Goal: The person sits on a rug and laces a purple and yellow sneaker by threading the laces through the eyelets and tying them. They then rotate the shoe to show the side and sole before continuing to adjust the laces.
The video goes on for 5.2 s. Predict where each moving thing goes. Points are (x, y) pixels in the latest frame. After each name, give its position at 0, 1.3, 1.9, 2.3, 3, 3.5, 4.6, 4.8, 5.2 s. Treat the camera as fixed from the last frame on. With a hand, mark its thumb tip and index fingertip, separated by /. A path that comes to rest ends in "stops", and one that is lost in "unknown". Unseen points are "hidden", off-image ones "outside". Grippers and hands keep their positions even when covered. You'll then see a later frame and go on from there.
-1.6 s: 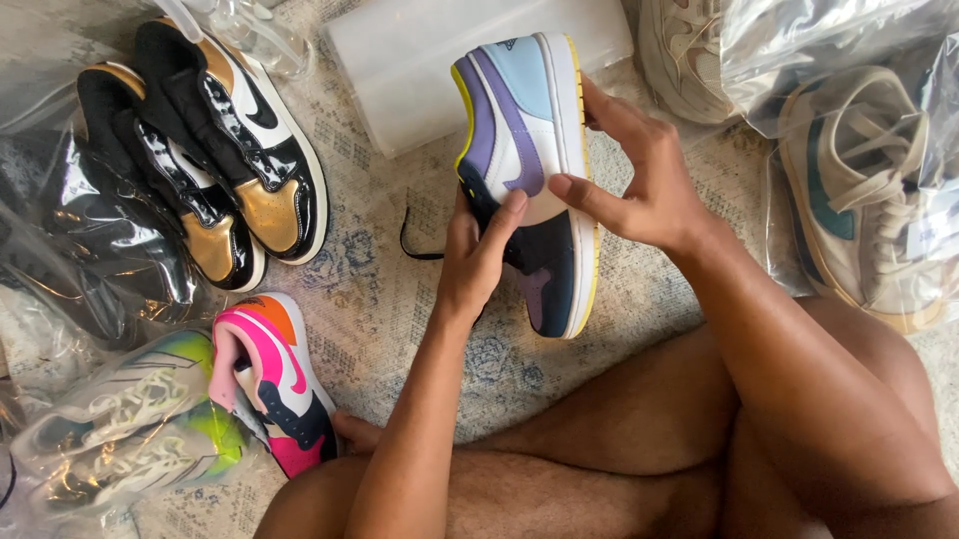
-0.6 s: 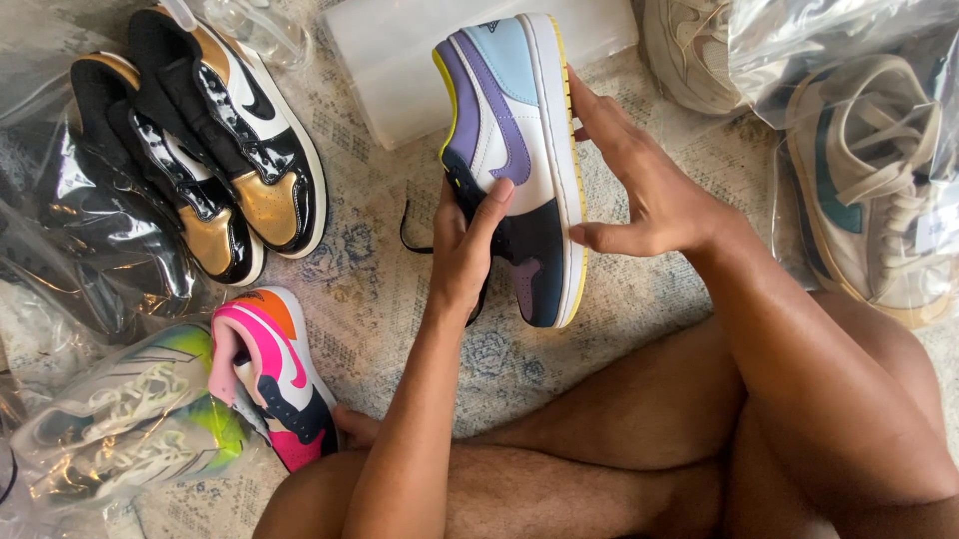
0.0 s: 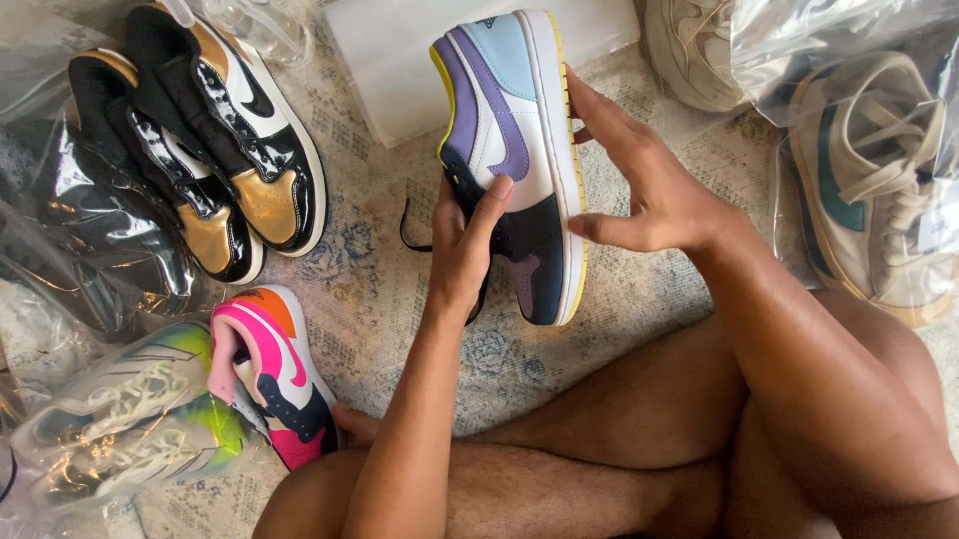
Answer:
purple and yellow sneaker: (514, 168) (508, 160) (519, 165) (539, 163) (488, 148) (489, 148) (555, 130) (549, 154) (536, 242)
black shoelace: (447, 235) (466, 203) (475, 207) (484, 208) (470, 256) (473, 255) (507, 239) (518, 252) (542, 278)
left hand: (501, 188)/(494, 147) (515, 188)/(469, 137) (519, 197)/(478, 141) (541, 211)/(489, 138) (470, 194)/(476, 159) (471, 191)/(478, 157) (570, 215)/(485, 156) (556, 220)/(474, 141) (514, 225)/(513, 204)
right hand: (581, 228)/(567, 75) (592, 219)/(565, 77) (590, 150)/(584, 83) (607, 90)/(603, 91) (545, 251)/(546, 75) (548, 268)/(549, 75) (591, 192)/(566, 129) (590, 178)/(575, 170) (547, 197)/(547, 141)

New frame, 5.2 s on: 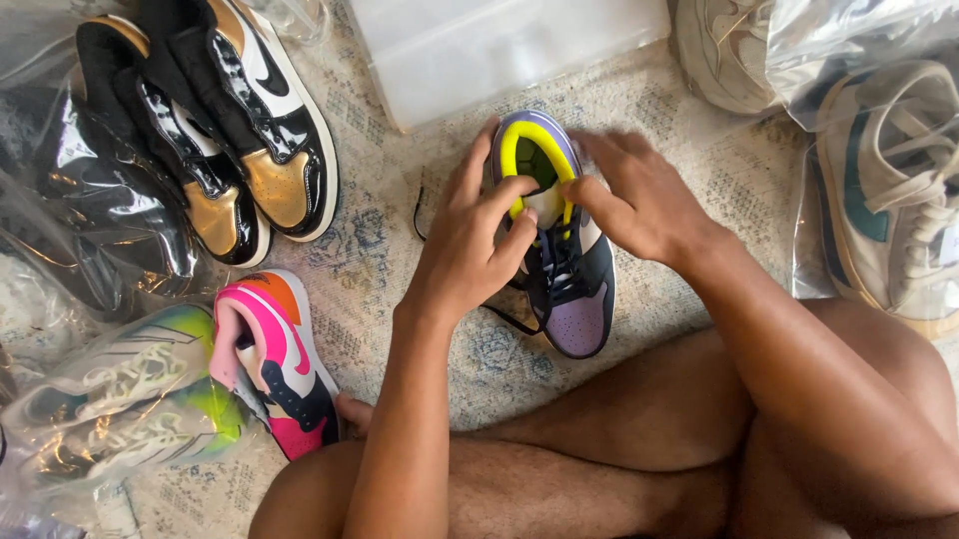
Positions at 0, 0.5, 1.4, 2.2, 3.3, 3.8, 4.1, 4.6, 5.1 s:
purple and yellow sneaker: (554, 235) (557, 240) (555, 250) (554, 262) (519, 253) (548, 324) (545, 339) stops
black shoelace: (557, 273) (557, 273) (557, 273) (557, 273) (521, 254) (533, 313) (542, 341) (541, 350) (577, 366)
left hand: (533, 217)/(533, 196) (546, 207)/(536, 210) (537, 218)/(534, 214) (539, 219)/(535, 222) (504, 242)/(494, 248) (500, 315)/(504, 313) (565, 465)/(569, 476) (548, 313)/(520, 236) (563, 302)/(558, 244)
right hand: (570, 189)/(570, 133) (556, 216)/(553, 206) (560, 223)/(575, 209) (565, 207)/(569, 226) (548, 220)/(557, 211) (536, 291)/(533, 238) (544, 287)/(543, 269) (558, 337)/(541, 325) (581, 400)/(566, 378)

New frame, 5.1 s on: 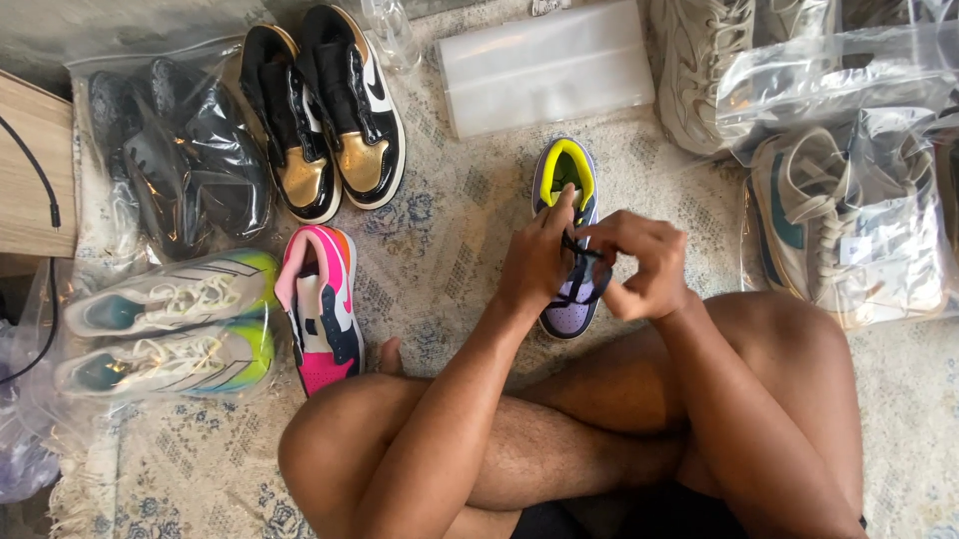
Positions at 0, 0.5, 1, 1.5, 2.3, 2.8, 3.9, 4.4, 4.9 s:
purple and yellow sneaker: (566, 240) (569, 240) (567, 229) (566, 233) (572, 225) (570, 231) (576, 203) (551, 171) (528, 176)
black shoelace: (581, 262) (562, 248) (503, 222) (497, 225) (577, 246) (539, 262) (545, 194) (539, 159) (518, 165)
left hand: (569, 235)/(574, 181) (558, 216)/(587, 180) (469, 186)/(494, 166) (449, 170)/(461, 151) (593, 216)/(546, 208) (567, 239)/(559, 185) (524, 220)/(515, 230) (558, 194)/(532, 205) (552, 222)/(512, 199)
right hand: (591, 259)/(582, 243) (572, 242)/(567, 207) (546, 249)/(553, 248) (550, 285)/(564, 292) (599, 187)/(616, 185) (617, 191)/(636, 113) (600, 232)/(620, 163) (552, 219)/(616, 190) (539, 246)/(595, 215)

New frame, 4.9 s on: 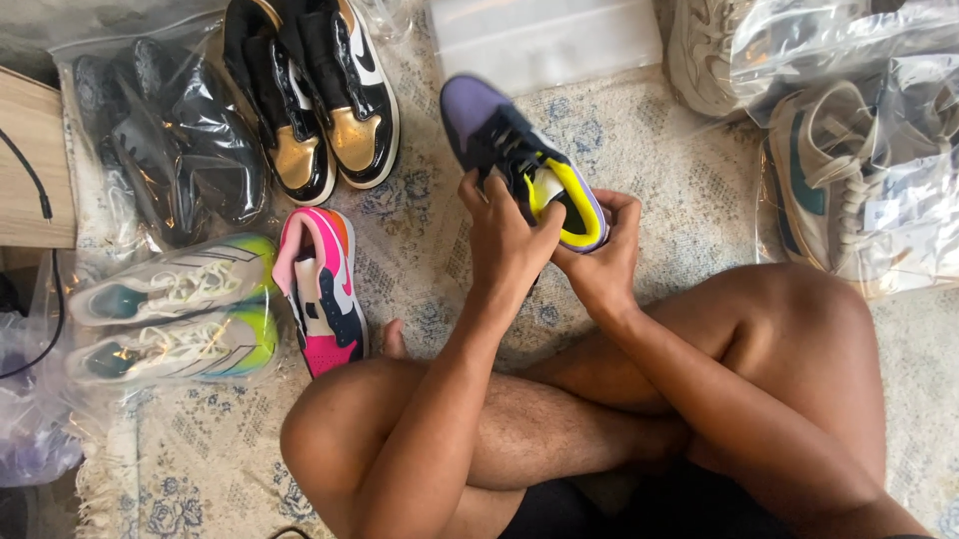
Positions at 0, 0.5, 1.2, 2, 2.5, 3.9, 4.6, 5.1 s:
purple and yellow sneaker: (524, 162) (554, 168) (565, 177) (557, 192) (558, 193) (568, 196) (568, 196) (563, 202)
black shoelace: (514, 151) (551, 157) (573, 160) (561, 168) (557, 174) (575, 168) (575, 178) (567, 192)
left hand: (552, 209)/(509, 187) (564, 217)/(542, 207) (536, 257)/(519, 286) (565, 191)/(545, 198) (567, 222)/(549, 202) (564, 151)/(572, 152) (494, 104)/(508, 102) (570, 240)/(546, 233)
right hand: (539, 234)/(597, 200) (572, 224)/(582, 203) (583, 236)/(601, 230) (562, 248)/(582, 172) (571, 192)/(579, 194) (592, 173)/(593, 177) (638, 120)/(632, 130) (584, 236)/(597, 205)

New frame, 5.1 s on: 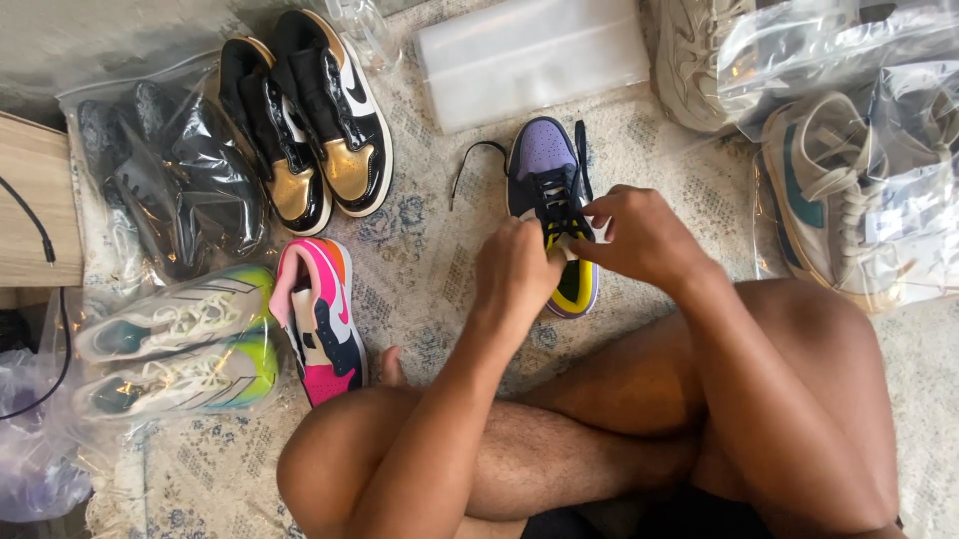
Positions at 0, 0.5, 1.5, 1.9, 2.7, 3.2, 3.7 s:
black shoelace: (557, 204) (560, 196) (561, 197) (560, 198) (539, 193) (535, 194) (539, 186)
left hand: (563, 252)/(540, 244) (559, 226)/(556, 224) (505, 154)/(507, 159) (504, 152)/(504, 153) (541, 175)/(540, 161) (519, 214)/(514, 218) (525, 201)/(518, 203)
right hand: (575, 247)/(588, 216) (574, 221)/(573, 214) (632, 132)/(627, 146) (612, 148)/(616, 142) (550, 218)/(541, 215) (550, 214)/(544, 211) (556, 189)/(550, 181)

